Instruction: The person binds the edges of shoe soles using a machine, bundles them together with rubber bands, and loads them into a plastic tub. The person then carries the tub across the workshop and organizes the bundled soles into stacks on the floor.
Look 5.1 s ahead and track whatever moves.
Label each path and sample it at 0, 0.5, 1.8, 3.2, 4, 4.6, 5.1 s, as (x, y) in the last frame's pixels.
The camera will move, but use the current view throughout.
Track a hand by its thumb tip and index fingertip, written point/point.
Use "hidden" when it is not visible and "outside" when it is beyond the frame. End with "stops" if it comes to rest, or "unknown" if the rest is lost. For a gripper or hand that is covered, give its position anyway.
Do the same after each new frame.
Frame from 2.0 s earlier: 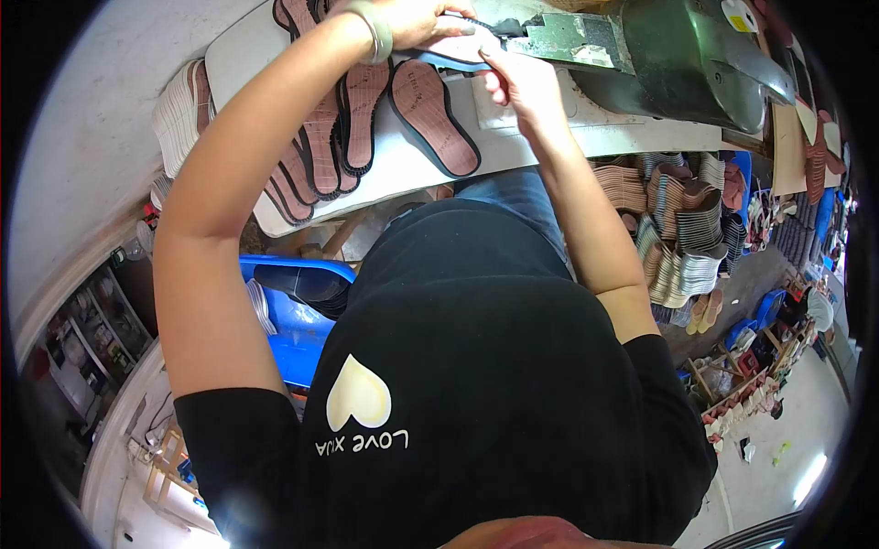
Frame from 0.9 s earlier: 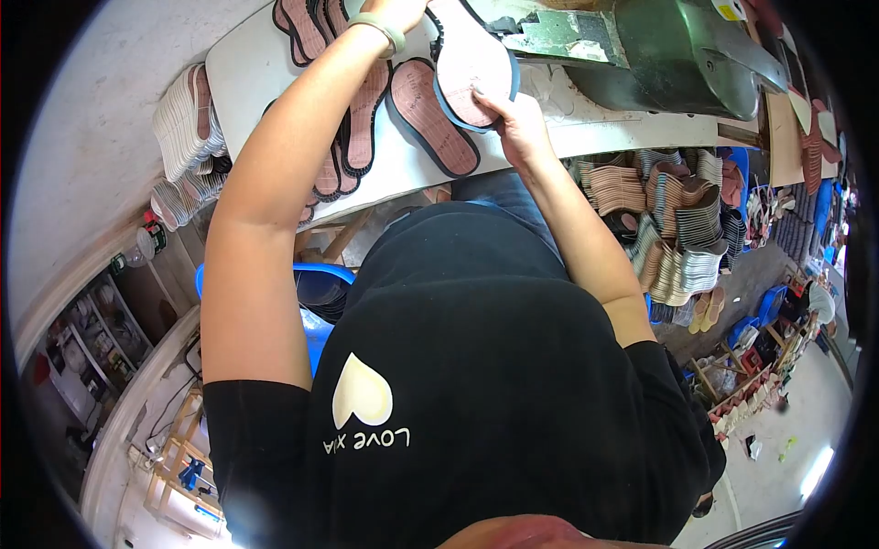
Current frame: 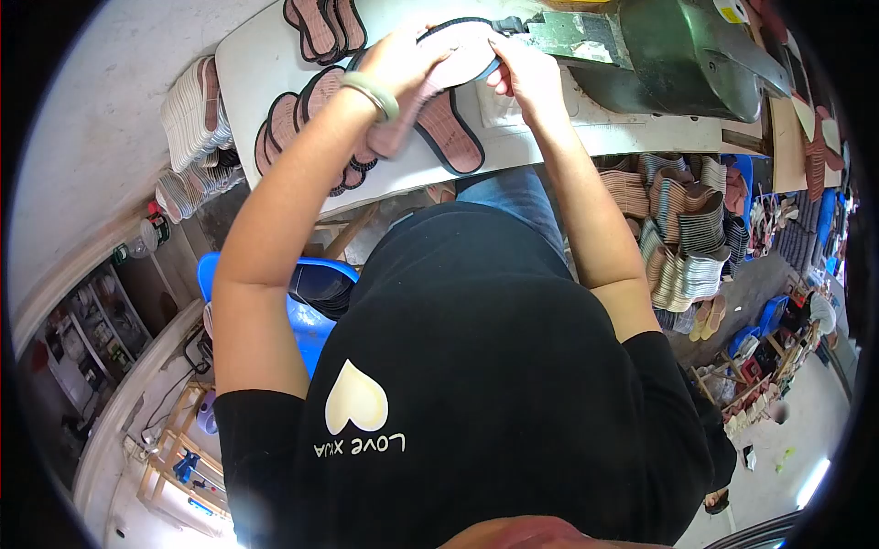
pink sole with black edging: (433, 75) (484, 75) (381, 114) stops
pink sole with black edging: (448, 129) (448, 129) (398, 111) (465, 46) (495, 74) (486, 52) (469, 51)
left hand: (451, 48)/(438, 25) (472, 28)/(441, 13) (425, 108)/(431, 99) (486, 23)/(490, 14) outside (478, 34)/(490, 13) (448, 27)/(438, 15)
right hand: (493, 46)/(487, 63) (495, 105)/(483, 99) (447, 117)/(453, 97) (492, 45)/(480, 65) (494, 107)/(482, 107) (484, 65)/(471, 80) (497, 46)/(488, 64)

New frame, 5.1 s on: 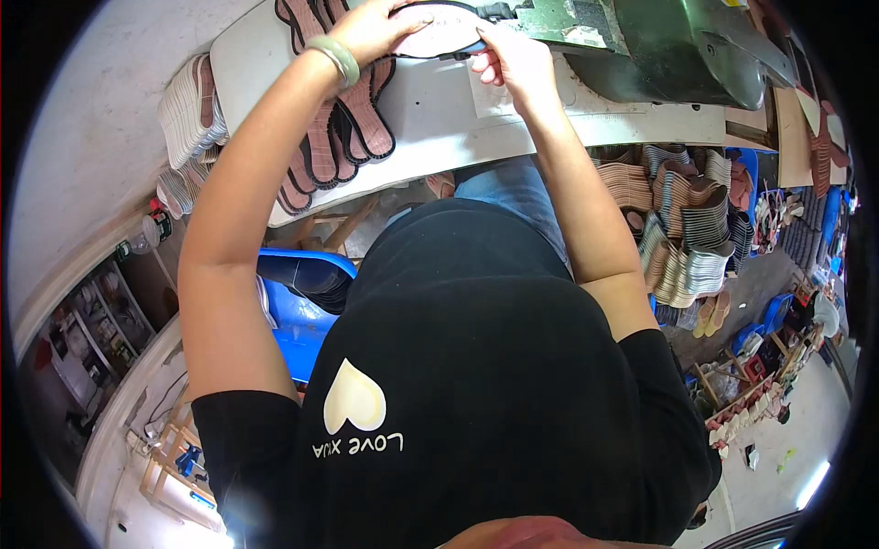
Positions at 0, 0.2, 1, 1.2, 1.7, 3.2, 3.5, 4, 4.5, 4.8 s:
pink sole with black edging: (433, 33) (427, 74) (478, 50) (471, 39) (411, 92) (385, 78) (392, 89) (382, 100) hidden hidden
large stack of black-edged pink soles: (323, 148) (323, 148) (323, 148) (323, 148) (323, 148) (339, 125) (340, 132) (331, 136) (331, 128) (293, 146)
left hand: (430, 15)/(422, 4) (439, 45)/(426, 22) outside outside (408, 111)/(403, 77) (359, 121)/(331, 126) (319, 134)/(290, 137) (295, 153)/(269, 162) (341, 128)/(322, 122) (257, 161)/(242, 179)
right hand: (482, 32)/(475, 51) (478, 65)/(464, 75) (508, 77)/(497, 69) (495, 61)/(486, 59) (433, 120)/(423, 95) (378, 70)/(398, 53) (398, 74)/(389, 71) (385, 97)/(400, 76) (359, 128)/(389, 83) (305, 142)/(329, 93)

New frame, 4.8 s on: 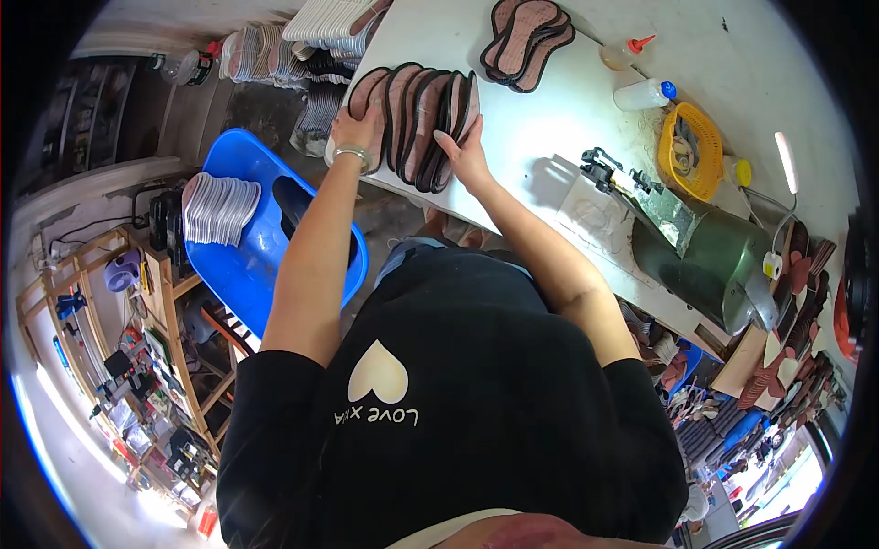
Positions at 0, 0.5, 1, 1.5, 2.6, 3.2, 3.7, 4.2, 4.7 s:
large stack of black-edged pink soles: (416, 124) (463, 133) (442, 117) (426, 131) (400, 118) (400, 118) (400, 118) (398, 117) (440, 130)
small stack of black-edged pink soles: (526, 41) (526, 41) (526, 41) (526, 41) (526, 37) (506, 124) (516, 142) (466, 125) hidden
left hand: (375, 106)/(343, 106) (469, 134)/(447, 110) (439, 152)/(420, 106) (435, 173)/(431, 134) (505, 24)/(482, 18) (493, 127)/(488, 120) (478, 145)/(485, 133) (433, 128)/(422, 103) (411, 119)/(379, 105)
right hand: (441, 136)/(483, 116) (469, 146)/(496, 127) (443, 167)/(498, 110) (439, 169)/(481, 110) (536, 52)/(563, 63) (517, 152)/(515, 145) (522, 155)/(538, 145) (458, 138)/(496, 118) (468, 126)/(504, 103)

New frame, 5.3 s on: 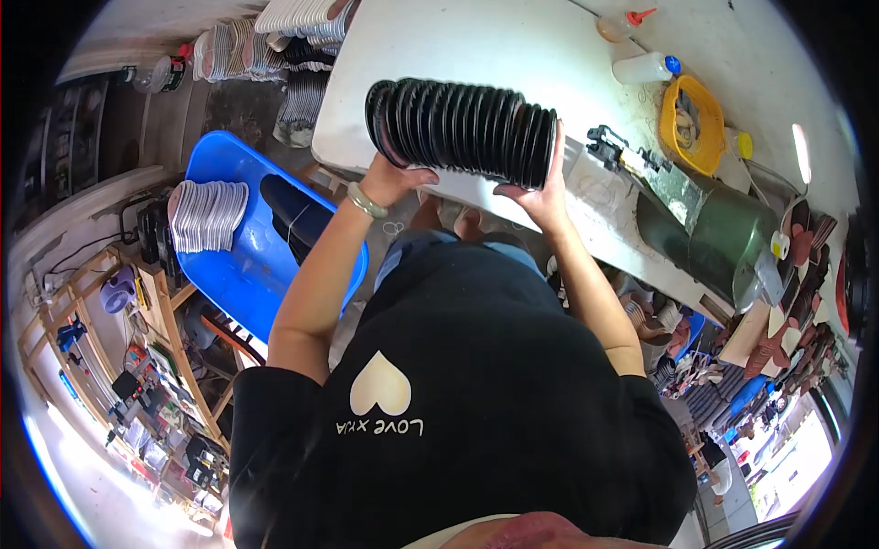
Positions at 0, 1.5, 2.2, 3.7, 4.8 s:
large stack of black-edged pink soles: (463, 132) (534, 177) (483, 147) (509, 238) (469, 278)
left hand: (430, 164)/(424, 130) (527, 232)/(494, 146) (476, 140)/(458, 121) (526, 189)/(513, 202) (468, 216)/(473, 217)
right hand: (492, 191)/(567, 123) (531, 233)/(527, 197) (515, 162)/(539, 136) (630, 247)/(631, 240) (499, 256)/(528, 188)

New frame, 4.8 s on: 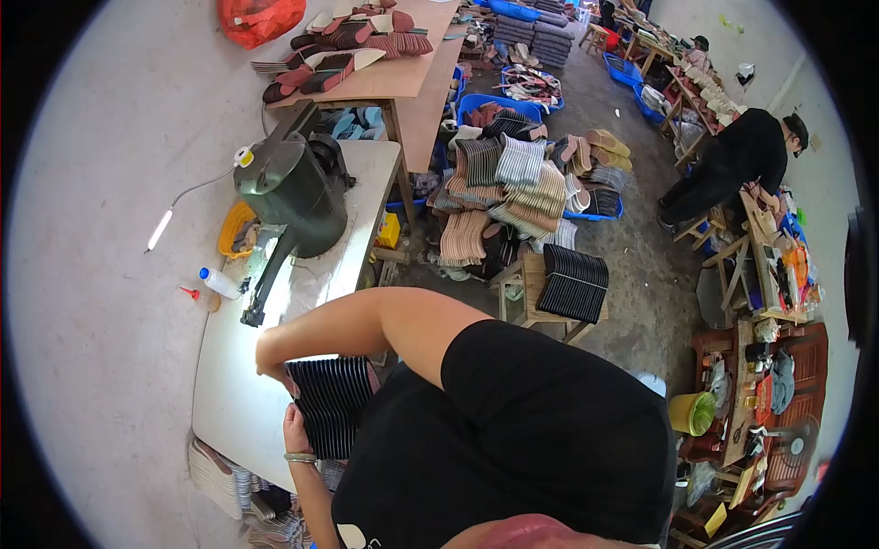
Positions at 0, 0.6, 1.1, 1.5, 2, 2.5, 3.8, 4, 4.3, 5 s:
large stack of black-edged pink soles: (331, 405) (324, 404) (326, 301) (432, 179) (513, 117) (518, 124) stops
rubber band: (305, 405) (328, 405) (334, 309) (442, 175) (519, 112) (519, 119) hidden hidden hidden (516, 119)
left hand: (297, 407)/(302, 402) (296, 412)/(305, 402) (296, 305)/(299, 299) (447, 162)/(436, 144) (459, 148)/(454, 143) (453, 150)/(449, 152) (465, 215)/(468, 217) (446, 254)/(449, 254) (449, 277)/(451, 276) (526, 246)/(518, 239)
right hand: (302, 389)/(273, 371) (371, 391)/(362, 383) (370, 282)/(354, 275) (461, 167)/(441, 178) (538, 115)/(519, 114) (529, 121)/(528, 140) (501, 225)/(500, 224) (522, 249)/(525, 244) (592, 288)/(611, 292) (585, 281)/(595, 297)

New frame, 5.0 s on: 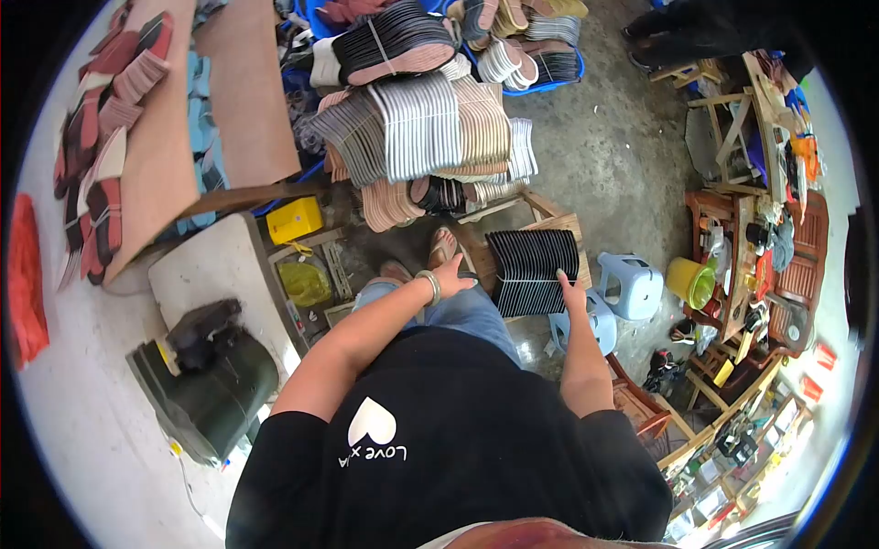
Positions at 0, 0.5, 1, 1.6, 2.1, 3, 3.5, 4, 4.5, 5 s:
banded bundle of black-edged soles: (533, 272) (522, 277) (533, 190) (310, 102) (316, 109) (297, 105) (289, 112) (289, 126) (304, 77) (312, 63)
left hand: (474, 284)/(458, 254) (493, 292)/(479, 267) (477, 206)/(465, 162) (271, 121)/(282, 120) (280, 129)/(291, 131) (256, 124)/(260, 131) (244, 128)/(247, 133) (251, 149)/(251, 154) (262, 99)/(267, 102) (276, 87)/(281, 87)
right hand: (560, 273)/(576, 276) (546, 281)/(562, 289) (559, 223)/(556, 226) (285, 74)/(313, 54) (291, 81)/(314, 68) (281, 81)/(307, 65) (284, 90)/(309, 74) (273, 103)/(290, 94) (287, 56)/(302, 52) (282, 46)/(304, 26)

